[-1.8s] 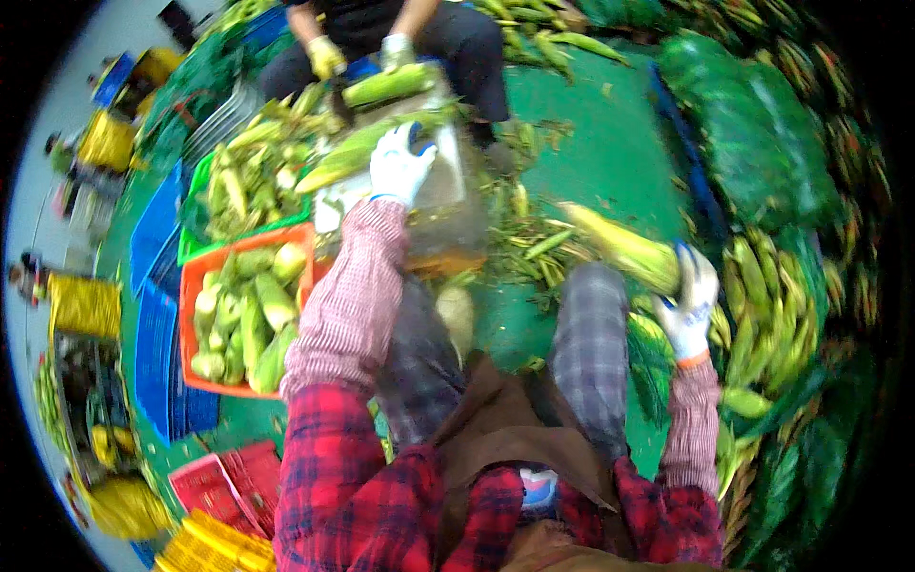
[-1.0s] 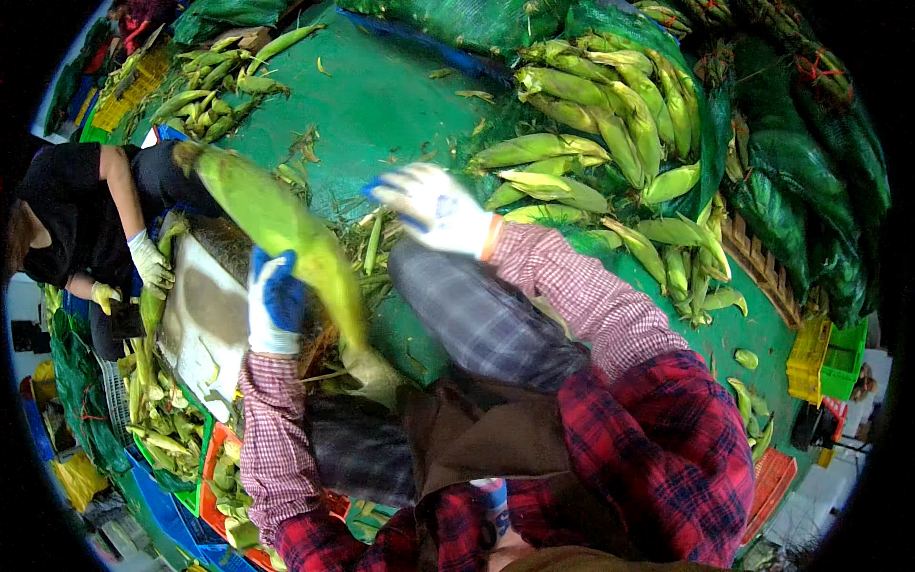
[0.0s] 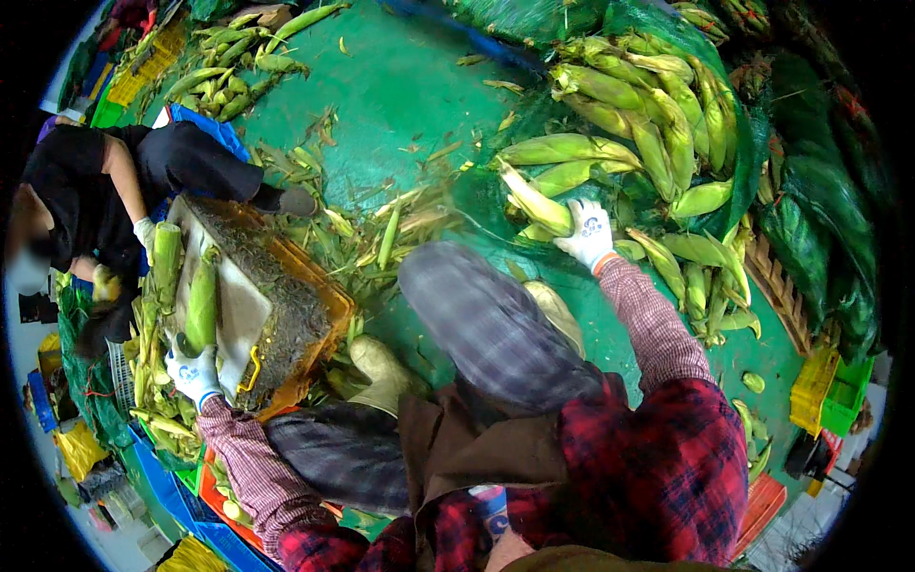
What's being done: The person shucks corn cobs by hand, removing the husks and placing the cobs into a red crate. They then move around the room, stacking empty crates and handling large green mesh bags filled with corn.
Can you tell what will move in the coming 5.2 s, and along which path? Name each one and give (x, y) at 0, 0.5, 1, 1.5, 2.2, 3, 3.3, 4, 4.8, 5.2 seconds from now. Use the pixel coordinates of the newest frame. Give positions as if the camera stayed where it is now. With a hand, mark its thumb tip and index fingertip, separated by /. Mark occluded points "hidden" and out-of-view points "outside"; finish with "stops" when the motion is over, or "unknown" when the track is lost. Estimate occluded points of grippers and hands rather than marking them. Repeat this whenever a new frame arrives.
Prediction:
green corn cob in husk: (202, 303) (165, 315) (165, 315) (165, 315) (165, 315) (165, 315) (165, 315) hidden hidden hidden
green corn cob in husk: (538, 203) (297, 331) (211, 280) (193, 288) (230, 288) (227, 311) (204, 330) (155, 264) stops
green corn cob in husk: (536, 232) (536, 232) (536, 232) (555, 221) (549, 255) (313, 324) (259, 374) (235, 321) (234, 306) (234, 305)
green corn cob in husk: (600, 87) (600, 87) (600, 87) (600, 87) (600, 87) hidden hidden hidden (603, 91) (622, 169)
left hand: (208, 347)/(177, 332) (244, 279)/(277, 266) (214, 281)/(194, 267) (206, 301)/(172, 290) (240, 324)/(207, 295) (228, 325)/(207, 300) (209, 327)/(181, 316) (251, 329)/(227, 303) (249, 316)/(222, 295) (248, 312)/(216, 296)
right hand: (560, 242)/(571, 201) (334, 335)/(288, 289) (500, 200)/(506, 167) (589, 240)/(591, 216) (587, 272)/(579, 267) (459, 265)/(447, 230) (361, 304)/(352, 272) (347, 223)/(347, 192) (598, 68)/(582, 68) (619, 196)/(613, 183)

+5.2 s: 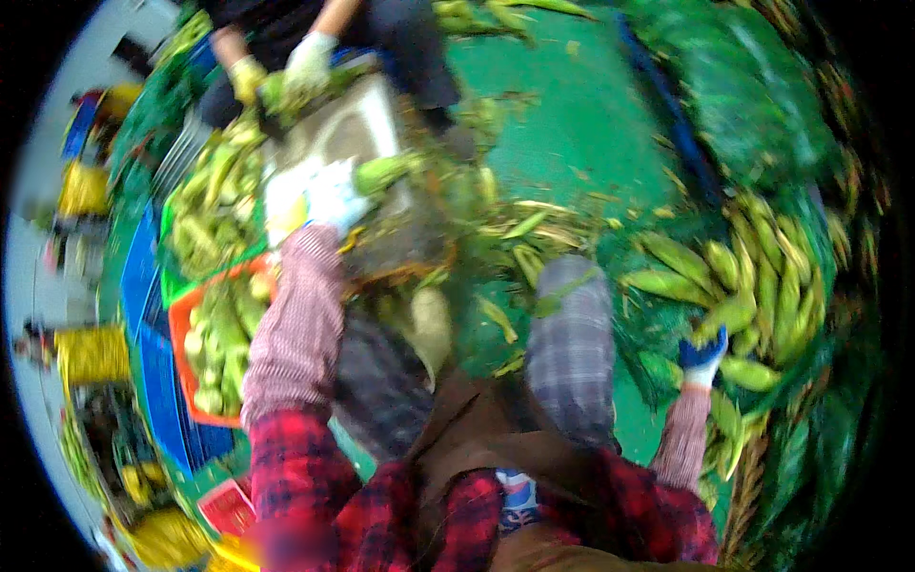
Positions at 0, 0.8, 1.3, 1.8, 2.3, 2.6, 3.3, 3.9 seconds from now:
green corn cob in husk: (365, 179) (354, 151) (324, 97) (324, 97) (324, 97) (324, 97) (324, 97) hidden
green corn cob in husk: (729, 315) (564, 221) (418, 228) (390, 176) (374, 178) (380, 177) (305, 102) (305, 102)
green corn cob in husk: hidden hidden hidden (724, 353) (714, 338) (707, 336) (459, 195) (365, 133)
left hand: (379, 195)/(359, 160) (338, 168)/(322, 141) (430, 230)/(439, 184) (376, 214)/(359, 168) (369, 215)/(351, 168) (370, 213)/(354, 169) (454, 179)/(474, 164) (393, 142)/(362, 119)
right hand: (710, 331)/(711, 318) (611, 315)/(622, 270) (491, 253)/(501, 192) (694, 341)/(698, 343) (689, 330)/(684, 333) (697, 345)/(683, 343) (516, 321)/(530, 286) (673, 334)/(690, 330)

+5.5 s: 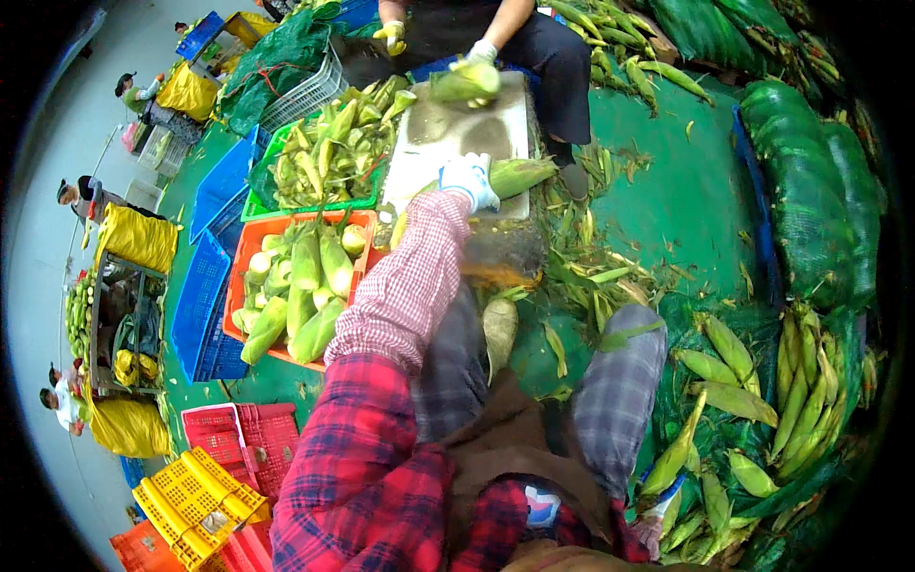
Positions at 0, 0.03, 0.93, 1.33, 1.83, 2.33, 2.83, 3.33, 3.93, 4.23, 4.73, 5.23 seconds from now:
green corn cob in husk: (493, 182) (496, 180) (451, 129) stops
green corn cob in husk: (673, 455) (674, 456) (628, 290) (512, 202) (452, 166) (430, 171) stops
bunch of trimmed corn cobs: hidden hidden hidden hidden (431, 348) (431, 348) (464, 357) (465, 343) (323, 297) (273, 294) stops
left hand: (496, 205)/(481, 164) (496, 204)/(481, 163) (597, 288)/(645, 267) (494, 213)/(515, 175) (422, 376)/(402, 359) (442, 372)/(402, 355) (437, 367)/(434, 361) (436, 336)/(439, 320) (282, 337)/(282, 304) (246, 299)/(231, 305) (318, 381)/(304, 380) (309, 339)/(302, 359)
right hand: (679, 474)/(670, 460) (678, 476)/(669, 463) (663, 346)/(659, 318) (559, 220)/(557, 205) (498, 182)/(495, 152) (465, 252)/(468, 236) (464, 325)/(481, 323) (479, 321)/(477, 322) (301, 260)/(301, 240) (245, 261)/(251, 247) (447, 217)/(433, 205) (439, 285)/(431, 262)

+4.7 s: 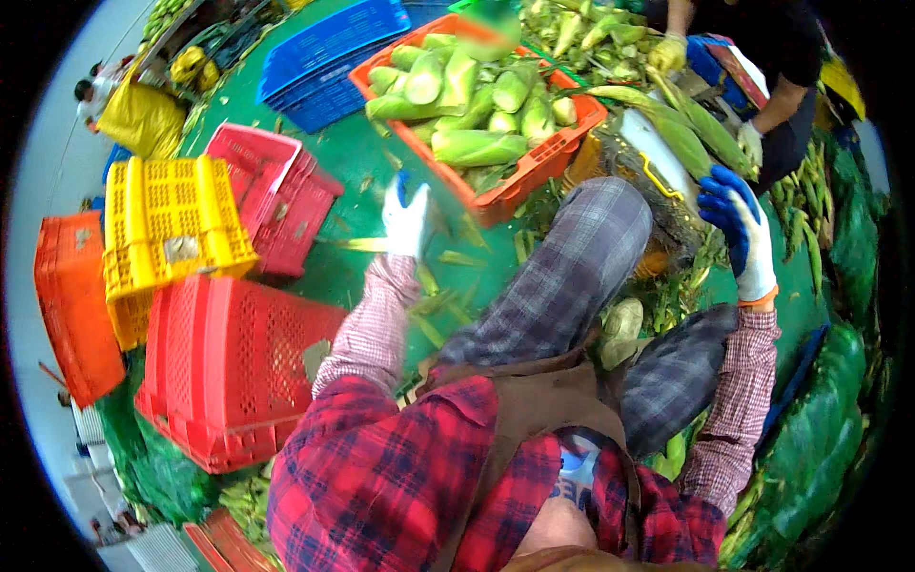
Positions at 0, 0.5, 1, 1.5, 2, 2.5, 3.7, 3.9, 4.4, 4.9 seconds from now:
yellow plastic crate: (174, 236) (174, 236) (174, 236) (174, 236) (173, 280) (141, 219) (214, 132) (174, 157) (199, 141) (180, 151)
empty orange plastic crate: (74, 307) (74, 307) (74, 307) (74, 307) (74, 307) (74, 307) (74, 307) (74, 307) (111, 193) (105, 171)
left hand: (428, 186)/(407, 175) (447, 146)/(412, 156) (450, 168)/(413, 174) (389, 148)/(357, 155) (122, 320)/(134, 330) (78, 249)/(95, 239) (115, 167)/(135, 168) (122, 163)/(118, 188) (107, 197)/(104, 210) (157, 310)/(144, 327)
right hand: (735, 194)/(719, 173) (658, 218)/(657, 196) (620, 226)/(618, 208) (604, 237)/(603, 233) (360, 92)/(365, 102) (256, 69)/(268, 80) (276, 53)/(274, 76) (228, 78)/(239, 82) (189, 99)/(200, 102) (159, 129)/(169, 128)

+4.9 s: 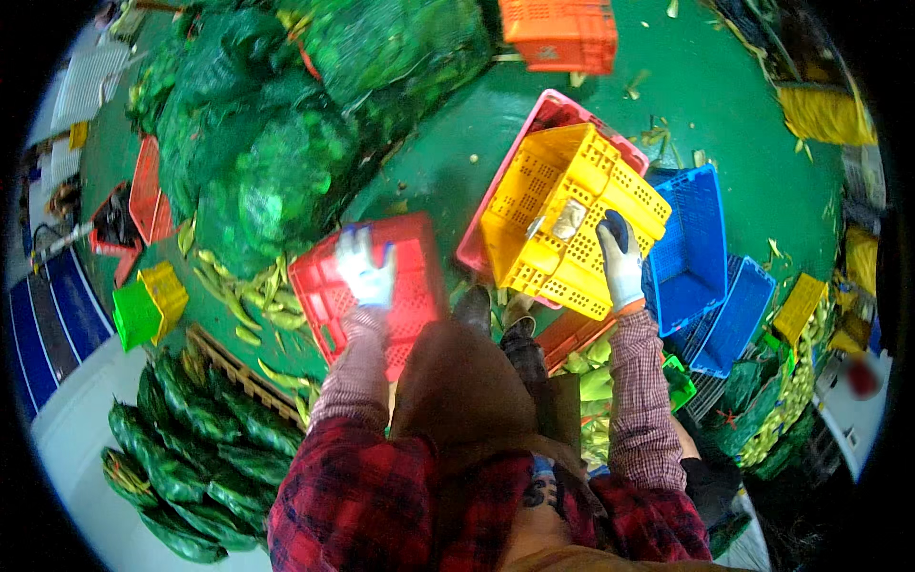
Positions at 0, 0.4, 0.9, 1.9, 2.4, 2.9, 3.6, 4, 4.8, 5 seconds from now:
red plastic crate: (369, 290) (387, 302) (400, 343) (665, 414) (586, 227) (553, 266) (562, 225) (568, 194) stops
left hand: (390, 251)/(361, 232) (331, 318)/(333, 323) (319, 402)/(313, 389) (431, 467)/(433, 411) (498, 307)/(523, 296) (522, 309)/(526, 296) (491, 319)/(499, 316) (432, 297)/(440, 290) (414, 246)/(399, 236) (448, 228)/(419, 209)
right hand: (603, 229)/(607, 214) (558, 260)/(562, 244) (505, 325)/(499, 312) unknown

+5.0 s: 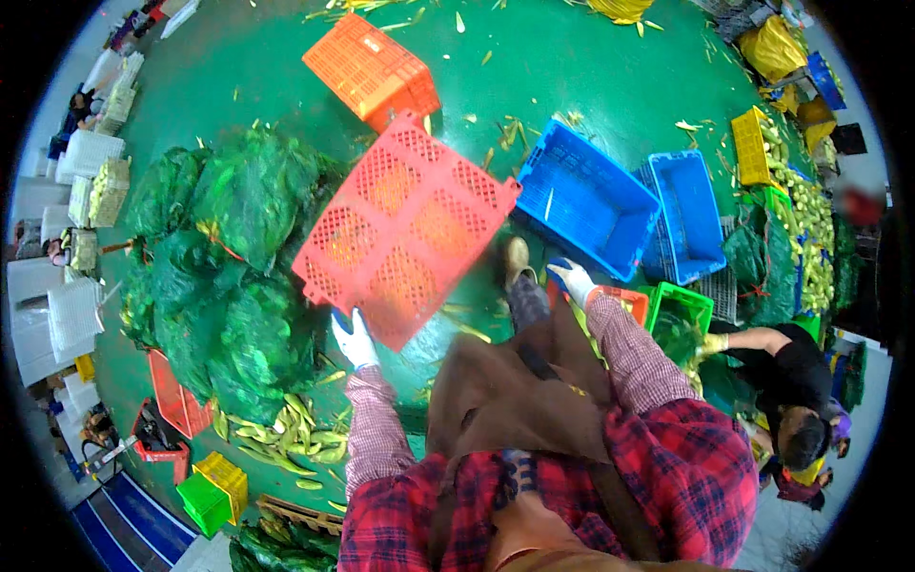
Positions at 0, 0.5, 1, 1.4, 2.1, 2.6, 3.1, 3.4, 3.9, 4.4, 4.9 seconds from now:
empty orange plastic crate: (372, 71) (372, 71) (372, 71) (372, 71) (372, 71) (372, 71) (372, 71) (372, 71) (379, 75) (370, 88) (403, 115)
red plastic crate: (405, 229) (421, 199) (402, 200) (362, 219) (385, 168) (402, 160) stops
pink plastic crate: hidden hidden hidden (395, 194) (410, 182) stops
blue plastic crate: (586, 197) (589, 189) (583, 176) (584, 189) (590, 196) (573, 209) (549, 161) (505, 90) (530, 124) (562, 147) (570, 131)
left hand: (358, 310)/(340, 308) (459, 213)/(439, 188) (452, 182)/(440, 163) (371, 200)/(359, 186) (455, 152)/(448, 146) (535, 172)/(524, 163) (577, 121)/(564, 112) (557, 110)/(540, 93) (452, 65)/(447, 52) (429, 78)/(424, 76) (367, 54)/(359, 54)
right hand: (558, 272)/(553, 264) (575, 210)/(581, 204) (568, 184)/(565, 183) (613, 205)/(602, 200) (545, 208)/(553, 218) (598, 249)/(589, 258) (586, 237)/(578, 237) (564, 100)/(562, 104) (581, 109)/(582, 110) (610, 137)/(610, 140) (615, 130)/(611, 131)

